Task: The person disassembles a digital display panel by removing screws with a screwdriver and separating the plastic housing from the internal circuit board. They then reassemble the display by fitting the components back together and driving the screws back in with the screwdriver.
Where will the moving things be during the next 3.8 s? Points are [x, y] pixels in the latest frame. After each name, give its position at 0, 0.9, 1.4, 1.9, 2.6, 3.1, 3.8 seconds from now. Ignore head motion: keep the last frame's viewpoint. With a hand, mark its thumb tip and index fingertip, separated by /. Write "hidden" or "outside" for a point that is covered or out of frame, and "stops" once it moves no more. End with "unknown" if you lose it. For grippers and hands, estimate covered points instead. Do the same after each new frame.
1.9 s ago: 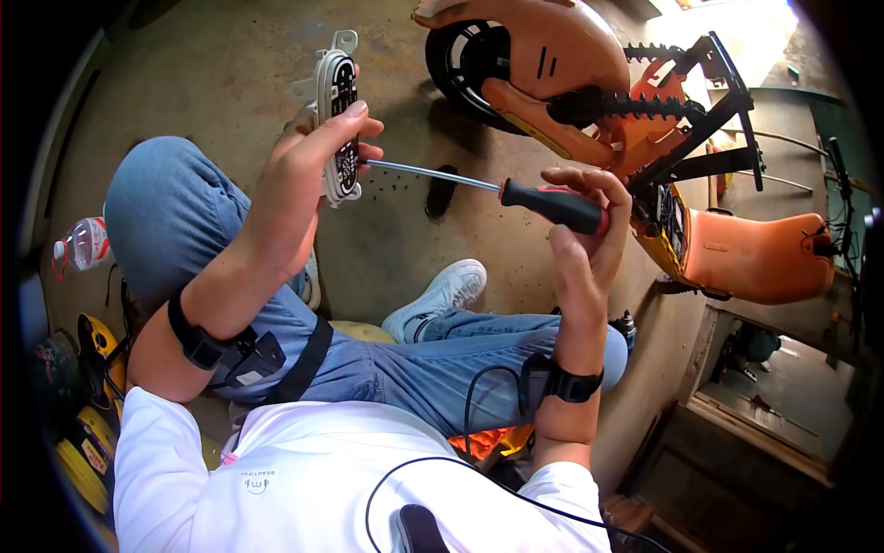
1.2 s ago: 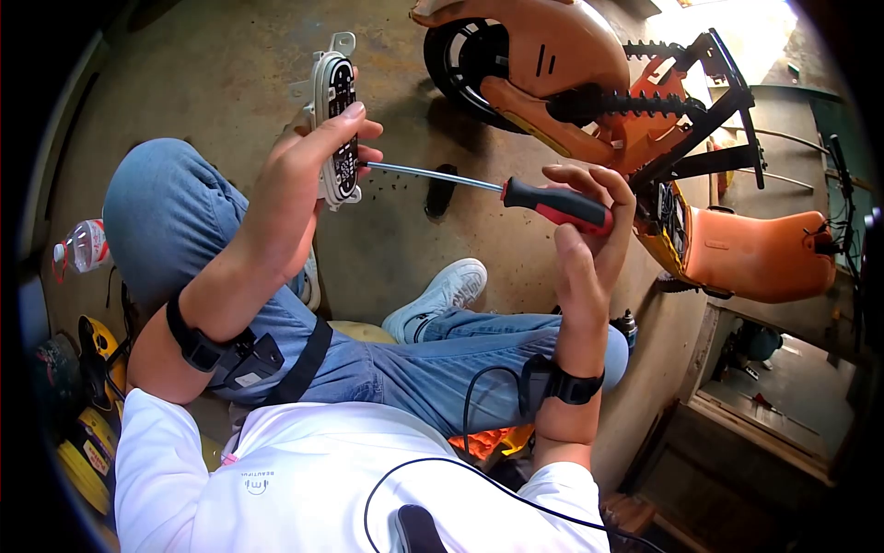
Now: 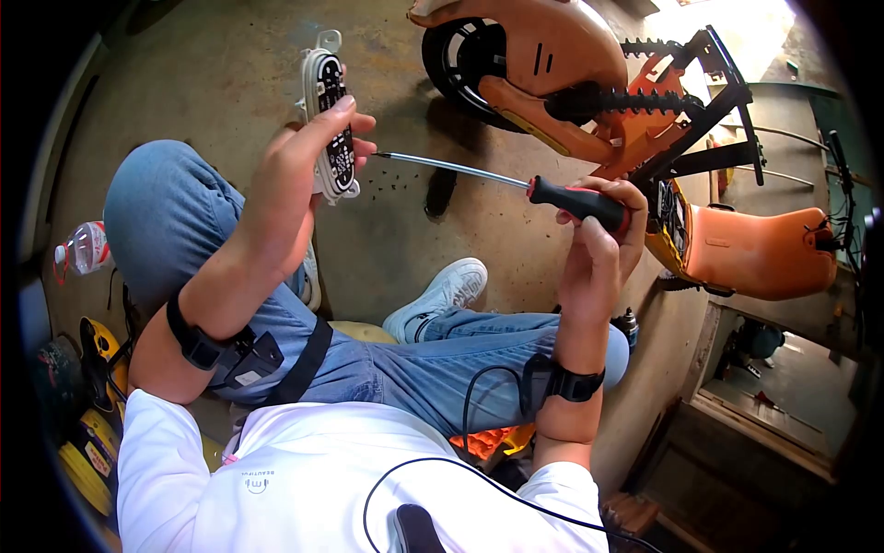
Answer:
red and black screwdriver: [536, 189] [453, 209] [433, 217] [465, 193] outside hidden outside
oval digital display circuit board: [334, 123] [299, 144] [311, 149] [312, 143] [320, 162] stops
white plastic display housing: [319, 120] [286, 144] [297, 150] [297, 141] [308, 157] stops
left hand: [346, 96]/[357, 86] [296, 111]/[335, 125] [309, 118]/[346, 134] [311, 113]/[342, 111] [319, 116]/[331, 82] [317, 123]/[335, 104] [321, 133]/[354, 130]
right hand: [594, 218]/[609, 176] [446, 208]/[454, 200] [446, 217]/[456, 207] [483, 172]/[492, 174] unknown

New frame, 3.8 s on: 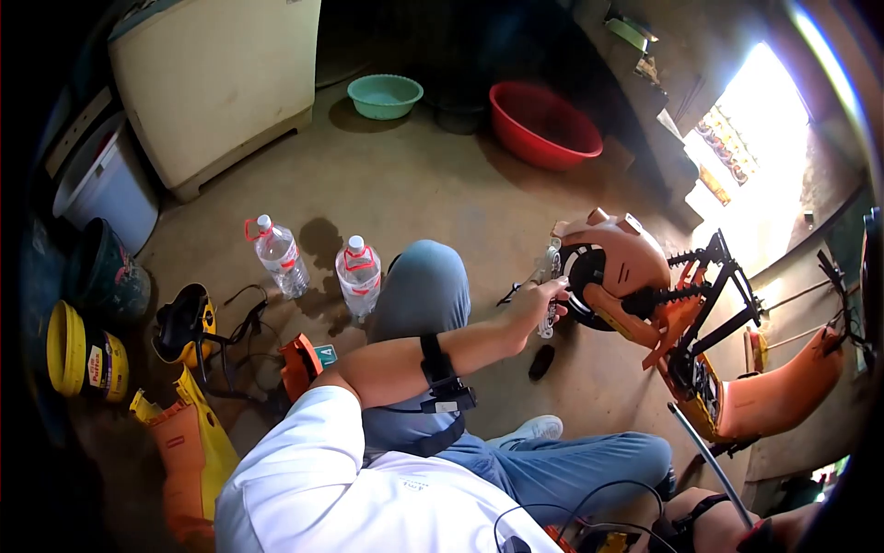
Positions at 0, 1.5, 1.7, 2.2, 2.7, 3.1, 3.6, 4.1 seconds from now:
red and black screwdriver: [746, 523] [689, 343] [691, 328] [689, 343] [688, 341] [670, 345] [675, 340] [693, 322]
oval digital display circuit board: [554, 288] [630, 251] [628, 249] [638, 249] [644, 256] [639, 252] stops
white plastic display housing: [548, 285] [628, 248] [627, 246] [637, 246] [643, 251] [637, 244] [634, 250] [634, 251]
left hand: [564, 275]/[564, 282] [639, 221]/[642, 239] [637, 226]/[638, 235] [646, 255]/[640, 223] [652, 278]/[645, 223] [639, 277]/[649, 249] [638, 283]/[649, 233] [639, 281]/[641, 234]

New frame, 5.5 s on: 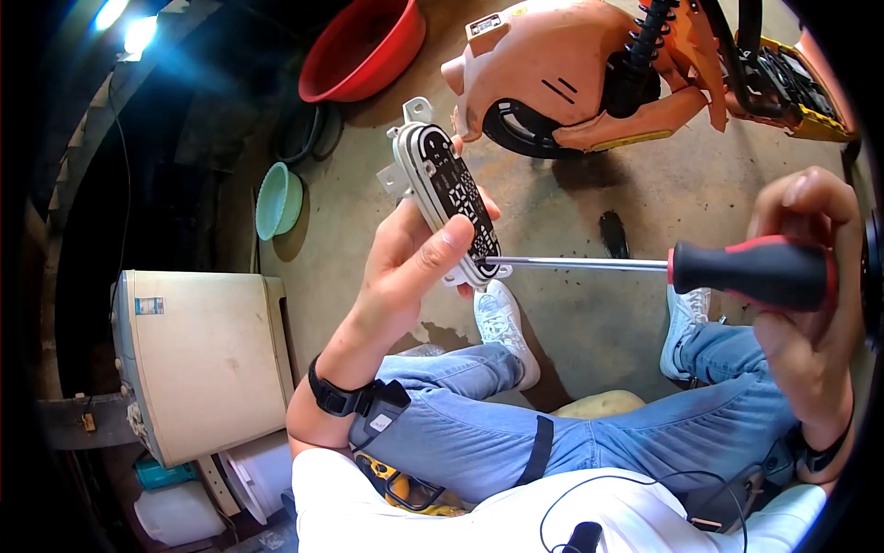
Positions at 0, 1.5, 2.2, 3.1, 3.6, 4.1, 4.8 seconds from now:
red and black screwdriver: [677, 267] [674, 259] [675, 253] [685, 262] [705, 235] [687, 240] [599, 229]
oval digital display circuit board: [459, 200] [460, 199] [461, 200] [463, 199] [421, 194] [389, 229] [379, 299]
white plastic display housing: [442, 202] [445, 200] [446, 201] [448, 200] [415, 193] [386, 234] [387, 305]
left hand: [455, 217]/[457, 147] [461, 214]/[461, 149] [460, 210]/[460, 149] [458, 206]/[466, 149] [396, 185]/[438, 138] [353, 208]/[407, 166] [366, 301]/[382, 286]
right hand: [766, 313]/[787, 148] [777, 294]/[776, 181] [781, 280]/[776, 154] [774, 312]/[793, 299] [782, 302]/[806, 272] [749, 274]/[757, 248] [609, 224]/[609, 212]

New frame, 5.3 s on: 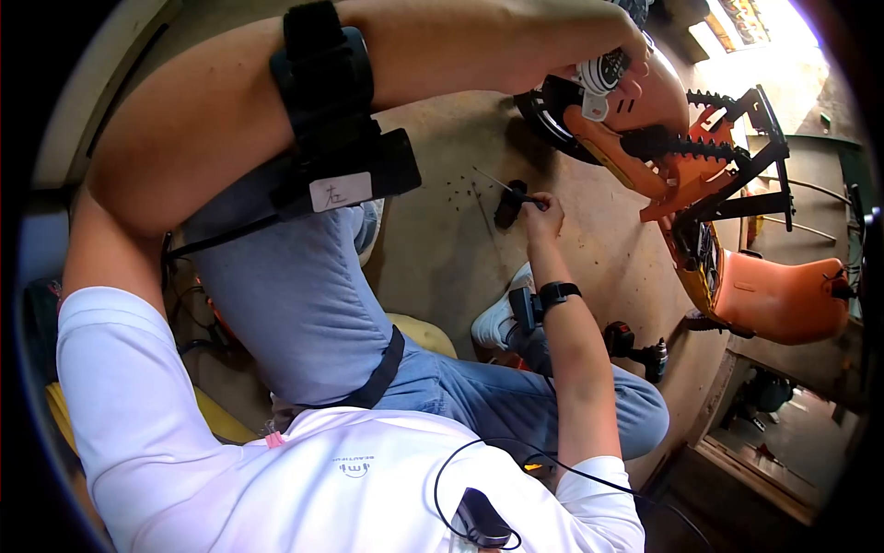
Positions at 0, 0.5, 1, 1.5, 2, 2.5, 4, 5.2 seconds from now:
red and black screwdriver: [518, 196] [523, 201] [518, 204] [539, 185] [677, 174] [660, 186] [695, 186] [691, 192]
oval digital display circuit board: [612, 62] [617, 68] [615, 69] [612, 70] [635, 62] [671, 95] [737, 113] [733, 139]
white plastic display housing: [599, 69] [604, 76] [601, 78] [600, 71] [621, 56] [664, 82] [715, 61] [734, 61]
left hand: [638, 62]/[614, 64] [647, 62]/[623, 63] [633, 74]/[607, 75] [643, 60]/[638, 72] outside/[658, 39] [726, 89]/[701, 63] [735, 98]/outside [749, 106]/[723, 39]
right hand: [525, 200]/[533, 193] [527, 205]/[533, 197] [522, 206]/[529, 201] [556, 179]/[567, 176] [715, 114]/[704, 107] [679, 104]/[678, 95] [754, 130]/[749, 133] [772, 142]/[748, 115]

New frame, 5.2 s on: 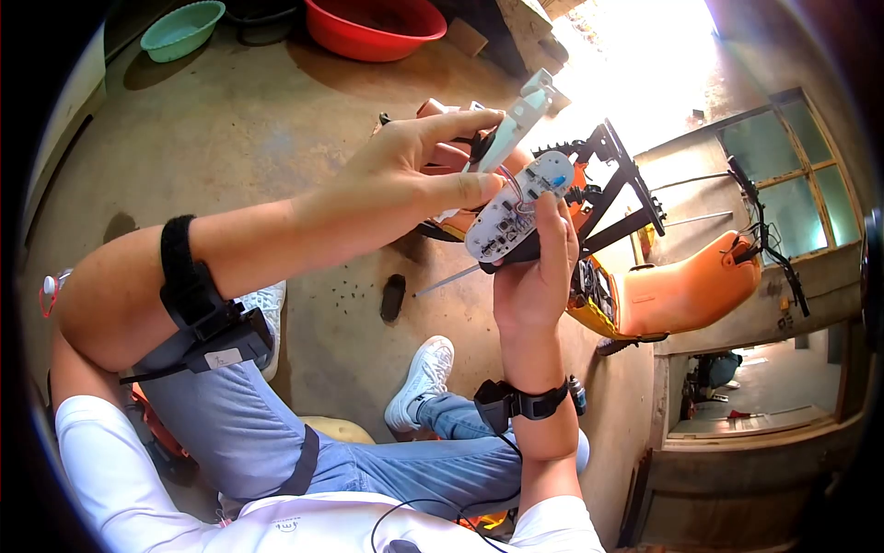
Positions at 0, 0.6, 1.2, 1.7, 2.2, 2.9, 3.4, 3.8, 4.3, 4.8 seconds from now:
red and black screwdriver: [488, 264] [486, 264] [490, 259] [471, 263] [491, 259] [496, 265] [494, 271] [490, 274] [517, 265] [513, 268]
oval digital display circuit board: [519, 206] [523, 205] [504, 204] [504, 193] [530, 188] [519, 187] [506, 181] [507, 179] [504, 208] [506, 211]
white plastic display housing: [500, 144] [493, 143] [475, 138] [473, 125] [486, 145] [509, 168] [493, 174] [496, 173] [500, 201] [502, 204]
left hand: [503, 184]/[501, 121] [508, 171]/[502, 122] [495, 153]/[483, 111] [488, 138]/[488, 105] [498, 146]/[504, 107] [500, 176]/[514, 138] [481, 174]/[516, 141] [502, 190]/[505, 137] [514, 194]/[534, 167] [520, 211]/[536, 170]
right hand: [556, 192]/[534, 178] [571, 201]/[540, 180] [546, 202]/[544, 157] [495, 207]/[515, 155] [532, 198]/[558, 160] [517, 202]/[552, 168] [493, 201]/[526, 177] [487, 204]/[512, 192] [560, 192]/[562, 171] [543, 196]/[541, 180]

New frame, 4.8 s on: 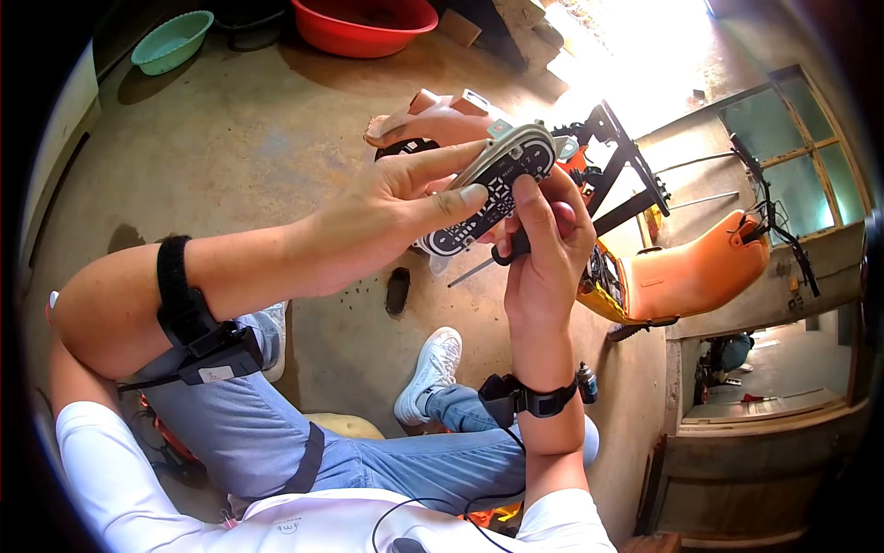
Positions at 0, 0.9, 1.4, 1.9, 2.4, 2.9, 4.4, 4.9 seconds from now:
red and black screwdriver: [503, 254] [511, 261] [503, 264] [499, 264] [499, 261] [490, 246] [373, 300] [415, 267]
oval digital display circuit board: [490, 195] [486, 210] [470, 223] [465, 220] [464, 216] [461, 177] [405, 181] [398, 175]
white plastic display housing: [486, 188] [482, 206] [467, 219] [462, 216] [461, 212] [454, 173] [397, 193] [389, 185]
left hand: [500, 192]/[520, 150] [499, 212]/[518, 189] [503, 207]/[512, 211] [490, 208]/[504, 207] [496, 197]/[502, 208] [483, 168]/[493, 164] [431, 159]/[442, 173] [428, 135]/[447, 144]
right hand: [530, 177]/[528, 161] [521, 185]/[522, 170] [508, 192]/[506, 174] [499, 193]/[499, 172] [500, 190]/[498, 171] [521, 181]/[506, 166] [371, 293]/[379, 287] [430, 255]/[433, 253]

